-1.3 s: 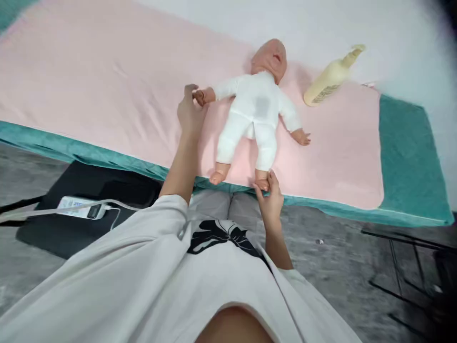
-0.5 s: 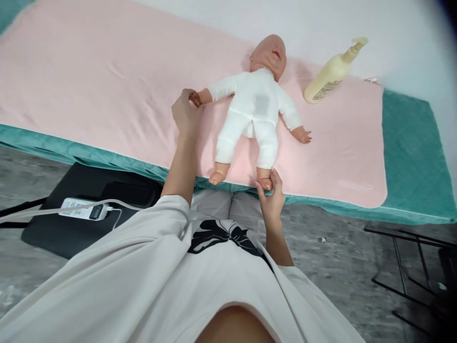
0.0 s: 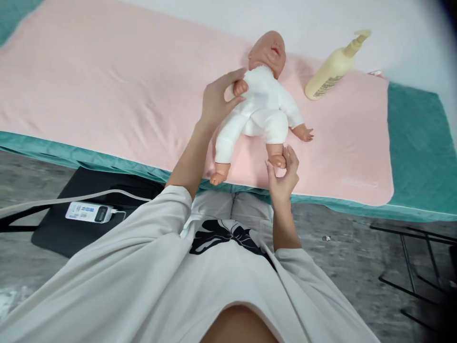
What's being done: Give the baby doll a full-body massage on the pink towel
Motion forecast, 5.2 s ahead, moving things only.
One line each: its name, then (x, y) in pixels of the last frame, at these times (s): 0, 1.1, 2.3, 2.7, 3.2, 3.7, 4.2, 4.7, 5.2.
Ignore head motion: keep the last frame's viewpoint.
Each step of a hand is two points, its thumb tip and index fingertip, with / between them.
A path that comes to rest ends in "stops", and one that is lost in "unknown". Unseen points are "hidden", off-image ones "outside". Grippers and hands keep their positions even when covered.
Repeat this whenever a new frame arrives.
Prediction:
left hand: (244, 99)/(246, 71) (233, 98)/(223, 78) (211, 100)/(198, 91) (240, 91)/(238, 63) (251, 101)/(249, 80) (221, 87)/(208, 65) (209, 107)/(196, 93) (210, 97)/(195, 91) (247, 100)/(238, 77)
right hand: (267, 163)/(288, 146) (271, 160)/(292, 141) (261, 183)/(275, 168) (272, 168)/(298, 150) (270, 159)/(289, 141) (274, 169)/(297, 151) (261, 183)/(275, 169) (264, 184)/(275, 171) (278, 165)/(296, 149)

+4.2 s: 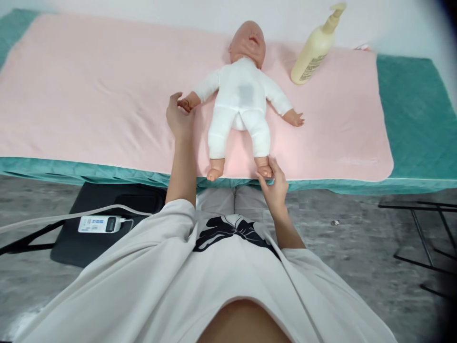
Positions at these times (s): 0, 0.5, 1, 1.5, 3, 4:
left hand: (197, 106)/(182, 94) (196, 96)/(181, 93) (231, 93)/(220, 72) (238, 101)/(234, 89) (199, 104)/(185, 96) (232, 101)/(235, 74)
right hand: (258, 174)/(269, 157) (261, 173)/(270, 159) (270, 152)/(285, 134) (267, 141)/(278, 123) (260, 174)/(271, 161) (269, 138)/(285, 119)

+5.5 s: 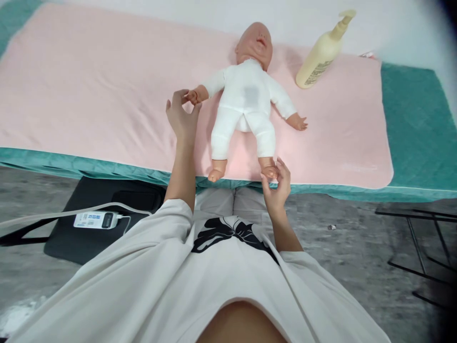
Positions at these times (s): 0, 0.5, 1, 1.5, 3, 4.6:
left hand: (204, 98)/(189, 93) (235, 93)/(230, 60) (241, 103)/(239, 83) (221, 88)/(208, 63) (199, 113)/(189, 100) (199, 102)/(187, 88)
right hand: (263, 177)/(276, 162) (272, 153)/(288, 137) (269, 145)/(283, 127) (275, 161)/(292, 143) (302, 140)/(303, 132) (285, 121)/(281, 116)

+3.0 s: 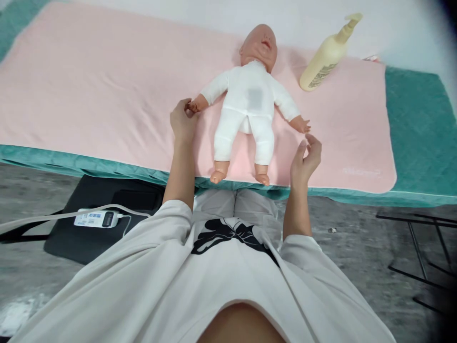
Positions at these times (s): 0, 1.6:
left hand: (202, 114)/(193, 101) (203, 103)/(191, 89)
right hand: (305, 144)/(306, 135) (288, 123)/(284, 118)

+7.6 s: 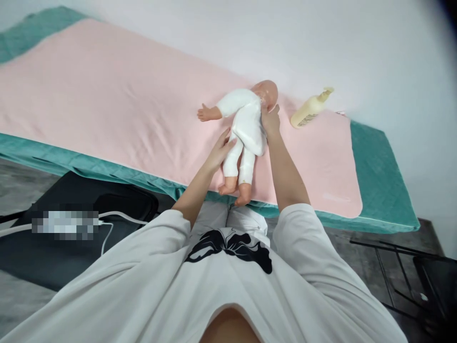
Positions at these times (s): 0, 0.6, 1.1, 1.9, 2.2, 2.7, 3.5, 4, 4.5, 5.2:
left hand: (241, 144)/(239, 131) (235, 141)/(232, 123) (257, 135)/(249, 135) (257, 134)/(248, 135) (255, 131)/(250, 134) (254, 127)/(252, 130) (252, 126)/(254, 125) (252, 126)/(254, 119) (254, 124)/(257, 117) (254, 122)/(254, 118)
right hand: (262, 102)/(273, 107) (272, 123)/(269, 115) (261, 144)/(255, 141) (260, 141)/(255, 136) (259, 139)/(253, 136) (260, 139)/(255, 134) (260, 132)/(255, 126) (260, 118)/(253, 120) stops

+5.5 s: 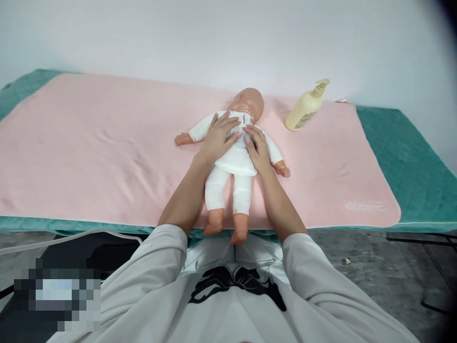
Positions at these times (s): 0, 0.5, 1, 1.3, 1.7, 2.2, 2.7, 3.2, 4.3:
left hand: (242, 133)/(243, 125) (244, 134)/(243, 126) (243, 134)/(243, 125) (239, 134)/(241, 128) (239, 147)/(235, 160) (240, 152)/(234, 163) (240, 149)/(238, 151) (239, 147)/(237, 150) (238, 137)/(237, 137)
right hand: (247, 139)/(242, 129) (246, 137)/(242, 129) (245, 136)/(241, 126) (254, 142)/(249, 133) (257, 162)/(248, 164) (252, 159)/(244, 166) (254, 155)/(244, 156) (253, 157)/(250, 145) (252, 138)/(246, 138)

